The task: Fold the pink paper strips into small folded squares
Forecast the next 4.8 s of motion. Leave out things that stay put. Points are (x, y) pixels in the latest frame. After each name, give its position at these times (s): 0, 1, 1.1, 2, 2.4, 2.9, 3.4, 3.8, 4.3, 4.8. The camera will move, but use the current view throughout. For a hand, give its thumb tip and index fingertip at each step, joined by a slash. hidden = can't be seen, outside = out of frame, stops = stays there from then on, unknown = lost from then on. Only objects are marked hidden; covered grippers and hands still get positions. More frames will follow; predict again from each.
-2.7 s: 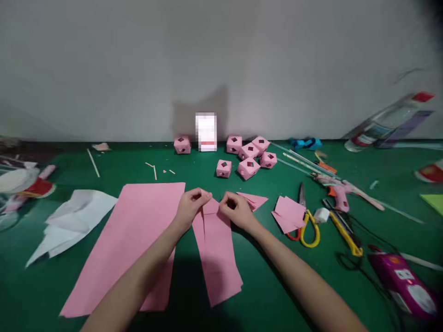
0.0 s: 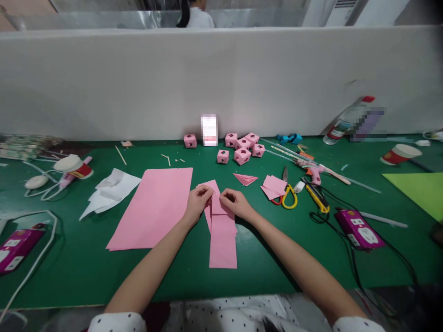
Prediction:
pink paper strip: (222, 231) (219, 224) (219, 224) (221, 230) (223, 228) (224, 228) (224, 225) (223, 221) stops
left hand: (214, 191)/(213, 195) (222, 199)/(219, 203) (222, 199)/(219, 203) (216, 190)/(215, 194) (217, 192)/(216, 196) (217, 193)/(215, 198) (217, 193)/(214, 196) (215, 191)/(213, 193) (215, 193)/(214, 194) (216, 194)/(214, 196)
right hand: (220, 198)/(220, 202) (226, 187)/(227, 191) (226, 187)/(227, 192) (217, 195)/(221, 199) (217, 196)/(222, 199) (217, 197)/(221, 202) stops

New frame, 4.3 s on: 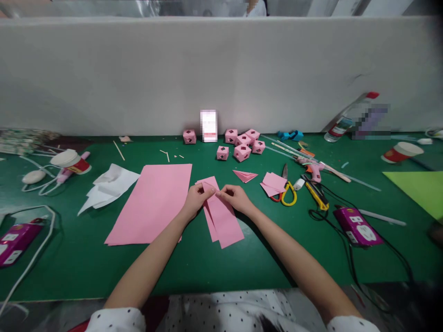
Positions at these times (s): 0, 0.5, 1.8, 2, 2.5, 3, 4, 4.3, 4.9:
pink paper strip: (224, 217) (222, 215) (226, 214) (220, 205) (218, 213) (217, 214) (216, 215) stops
left hand: (215, 189)/(213, 191) (216, 191)/(214, 192) (200, 180)/(200, 181) (192, 176)/(192, 177) (209, 183)/(209, 189) (210, 185)/(210, 188) (207, 183)/(206, 190) (204, 181)/(206, 186) (191, 177)/(203, 182)
right hand: (216, 193)/(222, 199) (220, 192)/(220, 196) (224, 190)/(227, 195) (225, 186)/(227, 191) (220, 192)/(222, 196) (220, 193)/(222, 197) stops

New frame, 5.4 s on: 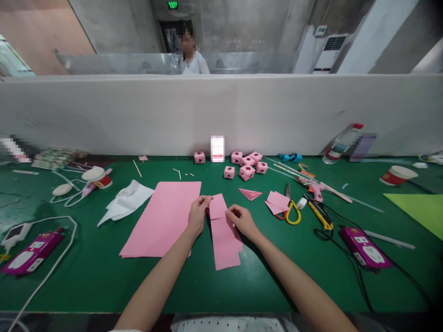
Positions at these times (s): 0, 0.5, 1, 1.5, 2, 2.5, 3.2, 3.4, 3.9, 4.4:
pink paper strip: (223, 232) (223, 229) (223, 228) (220, 229) (222, 227) (221, 227) (218, 221) (218, 221) (219, 223) (218, 235)
left hand: (211, 198)/(212, 200) (212, 197)/(215, 200) (219, 202)/(218, 206) (218, 201)/(220, 201) (223, 210)/(224, 205) (224, 209)/(224, 206) (221, 214)/(223, 197) (220, 214)/(224, 204) (222, 216)/(226, 206) (223, 213)/(225, 208)
right hand: (227, 211)/(229, 217) (229, 208)/(231, 214) (229, 209)/(228, 204) (226, 213)/(226, 207) (229, 208)/(229, 206) (231, 206)/(229, 207) (231, 206)/(231, 208) (231, 206)/(230, 206) (230, 207)/(229, 208) (226, 213)/(225, 215)

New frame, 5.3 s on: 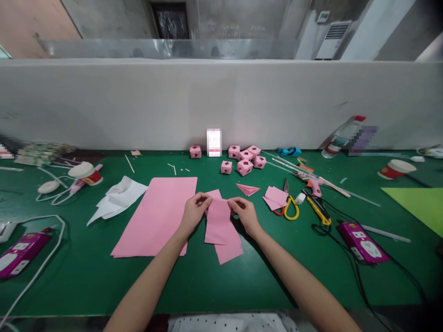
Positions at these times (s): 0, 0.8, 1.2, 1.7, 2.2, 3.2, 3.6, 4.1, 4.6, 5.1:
pink paper strip: (218, 221) (219, 225) (220, 226) (220, 227) (221, 228) (223, 231) (222, 232) stops
left hand: (212, 199)/(212, 202) (218, 204)/(218, 202) (219, 205)/(219, 203) (220, 206)/(220, 204) (221, 206)/(221, 204) (222, 209)/(222, 206) (223, 209)/(223, 206) stops

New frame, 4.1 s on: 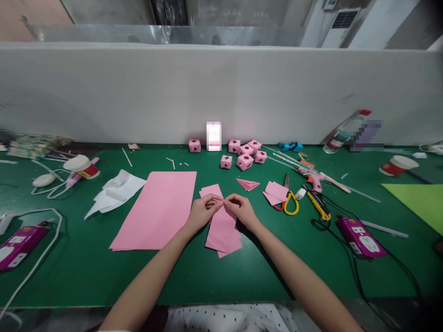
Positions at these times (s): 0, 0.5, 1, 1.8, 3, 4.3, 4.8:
pink paper strip: (221, 226) (222, 227) (222, 229) (221, 230) (219, 225) (227, 215) (227, 218)

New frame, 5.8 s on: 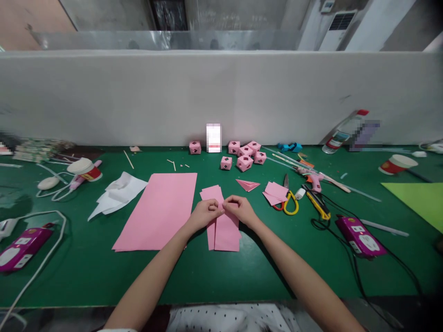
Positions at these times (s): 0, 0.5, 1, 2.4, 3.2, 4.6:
pink paper strip: (227, 228) (228, 232) (230, 231) (227, 227) (226, 220) (230, 212)
left hand: (225, 211)/(218, 213) (225, 215)/(219, 215) (224, 216)/(220, 215) (221, 205)/(220, 208) (220, 202)/(220, 203) (211, 202)/(214, 198)
right hand: (225, 205)/(224, 206) (224, 207)/(224, 209) (226, 207)/(225, 208) (226, 205)/(226, 206) (225, 200)/(227, 204) (236, 192)/(235, 195)

